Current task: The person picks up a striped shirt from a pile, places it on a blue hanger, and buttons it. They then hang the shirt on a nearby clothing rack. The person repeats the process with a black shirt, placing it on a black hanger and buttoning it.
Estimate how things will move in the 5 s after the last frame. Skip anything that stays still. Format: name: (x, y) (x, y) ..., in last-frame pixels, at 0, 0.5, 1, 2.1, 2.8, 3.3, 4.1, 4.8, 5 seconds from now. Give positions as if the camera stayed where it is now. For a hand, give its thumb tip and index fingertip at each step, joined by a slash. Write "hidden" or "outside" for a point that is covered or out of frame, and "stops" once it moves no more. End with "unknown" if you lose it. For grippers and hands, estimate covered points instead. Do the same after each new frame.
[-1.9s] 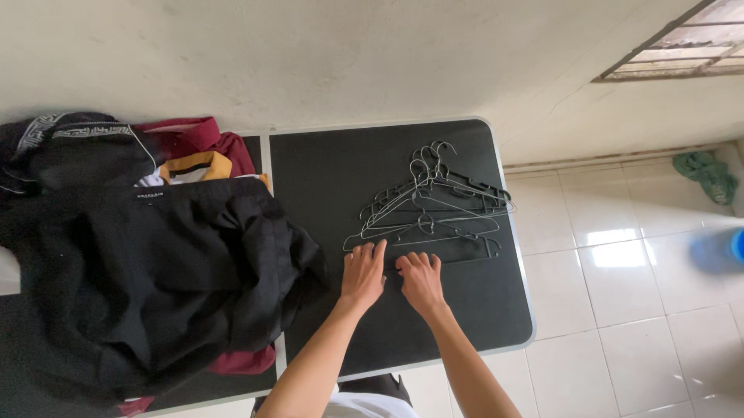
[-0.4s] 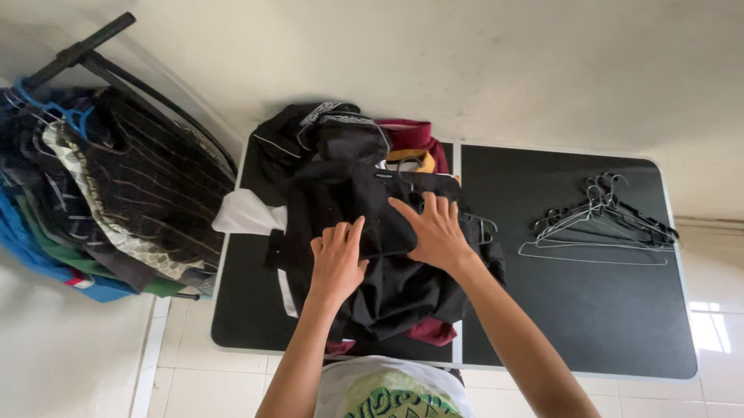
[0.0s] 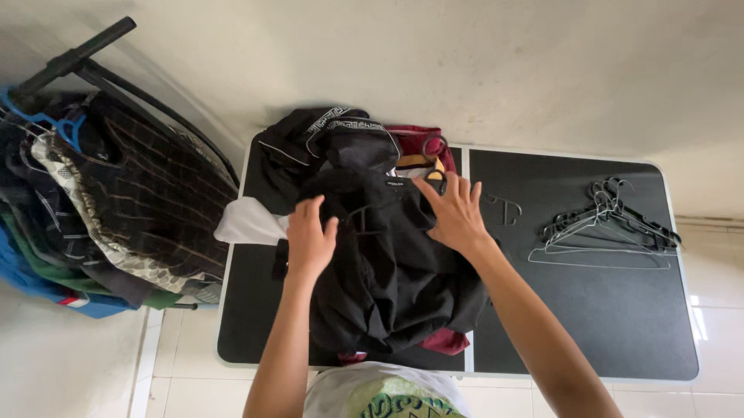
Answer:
black button-up shirt: (389, 265) (386, 262) (391, 270) (395, 285) (397, 281) (386, 259) (400, 272) (394, 278) (398, 267)
black plastic hanger: (435, 197) (434, 188) (416, 188) (418, 206) (418, 228) (390, 186) (423, 195) (417, 210) (433, 215)
left hand: (336, 218)/(322, 195) (317, 185)/(311, 178) (354, 183)/(351, 183) (381, 203)/(376, 203) (403, 235)/(398, 226) (366, 190)/(364, 176) (408, 198)/(406, 182) (404, 211)/(394, 193) (365, 207)/(352, 192)
right hand: (430, 230)/(417, 178) (431, 221)/(417, 169) (405, 220)/(397, 159) (404, 242)/(403, 186) (417, 219)/(409, 188) (444, 194)/(449, 189) (421, 209)/(433, 208) (432, 219)/(438, 206) (450, 216)/(457, 204)

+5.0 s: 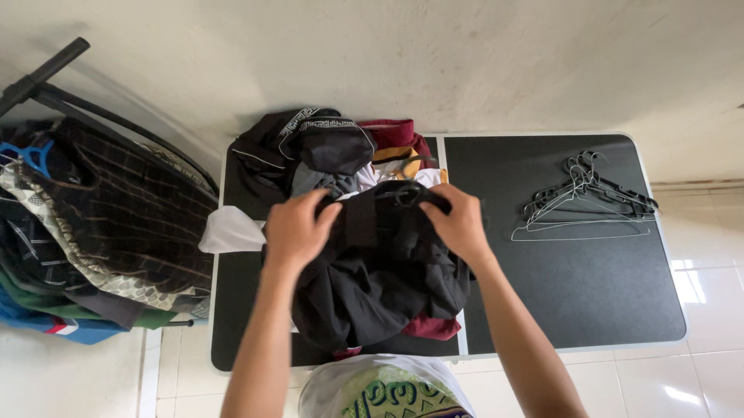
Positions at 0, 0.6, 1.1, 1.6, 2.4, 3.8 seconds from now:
black button-up shirt: (381, 261) (363, 253) (356, 256) (355, 237) (348, 223) (343, 252)
black plastic hanger: (406, 206) (418, 186) (392, 187) (363, 155) (339, 150) (339, 150)
left hand: (339, 205)/(325, 192) (273, 214)/(256, 201) (256, 226)/(237, 206) (314, 167)/(307, 157) (311, 192)/(295, 173) (318, 252)/(306, 242)
right hand: (424, 205)/(429, 192) (434, 185)/(439, 179) (407, 187)/(409, 173) (380, 151)/(382, 142) (370, 188)/(375, 173) (376, 266)/(376, 262)

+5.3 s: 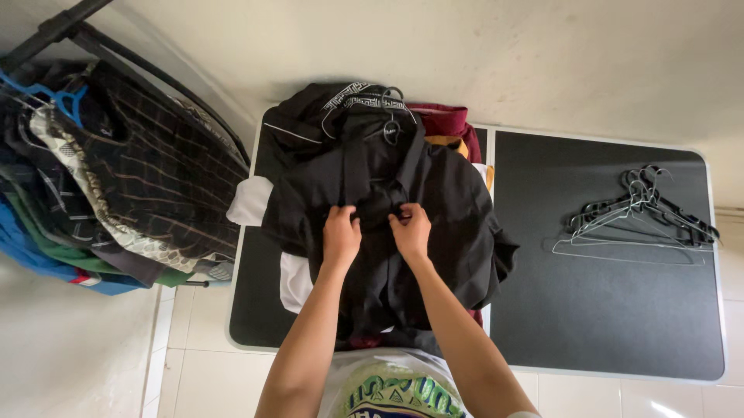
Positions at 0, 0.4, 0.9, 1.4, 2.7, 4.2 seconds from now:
left hand: (357, 218)/(354, 210) (351, 220)/(349, 215) (359, 214)/(357, 216) (382, 219)/(383, 213) (385, 215)/(383, 213) (393, 226)/(392, 220)
right hand: (392, 215)/(404, 208) (385, 211)/(399, 209) (404, 219)/(408, 217) (400, 221)/(398, 215) (399, 222)/(393, 218) (398, 223)/(396, 224)

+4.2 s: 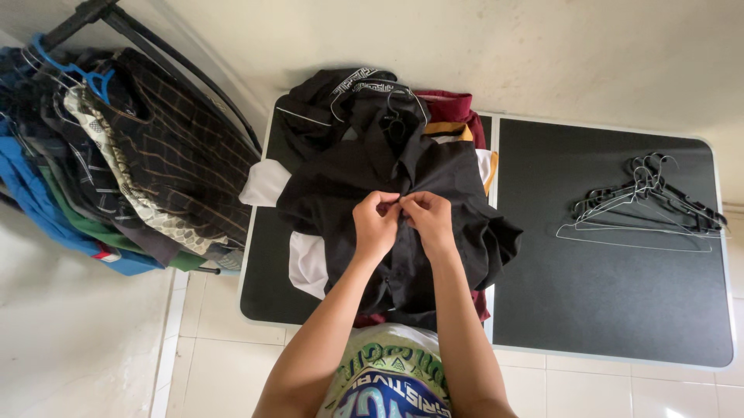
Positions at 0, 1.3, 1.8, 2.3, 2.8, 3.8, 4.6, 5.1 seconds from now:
left hand: (399, 201)/(398, 196) (399, 205)/(397, 200) (396, 201)/(395, 200) (380, 220)/(379, 213) (380, 233)/(380, 226) (389, 215)/(390, 210) (393, 212)/(395, 208) (391, 210)/(394, 205)
right hand: (404, 199)/(402, 200) (407, 204)/(407, 201) (408, 206)/(407, 204) (398, 212)/(405, 205) (395, 231)/(400, 227) (409, 221)/(404, 220) (412, 213)/(409, 208) (408, 217)/(406, 209)

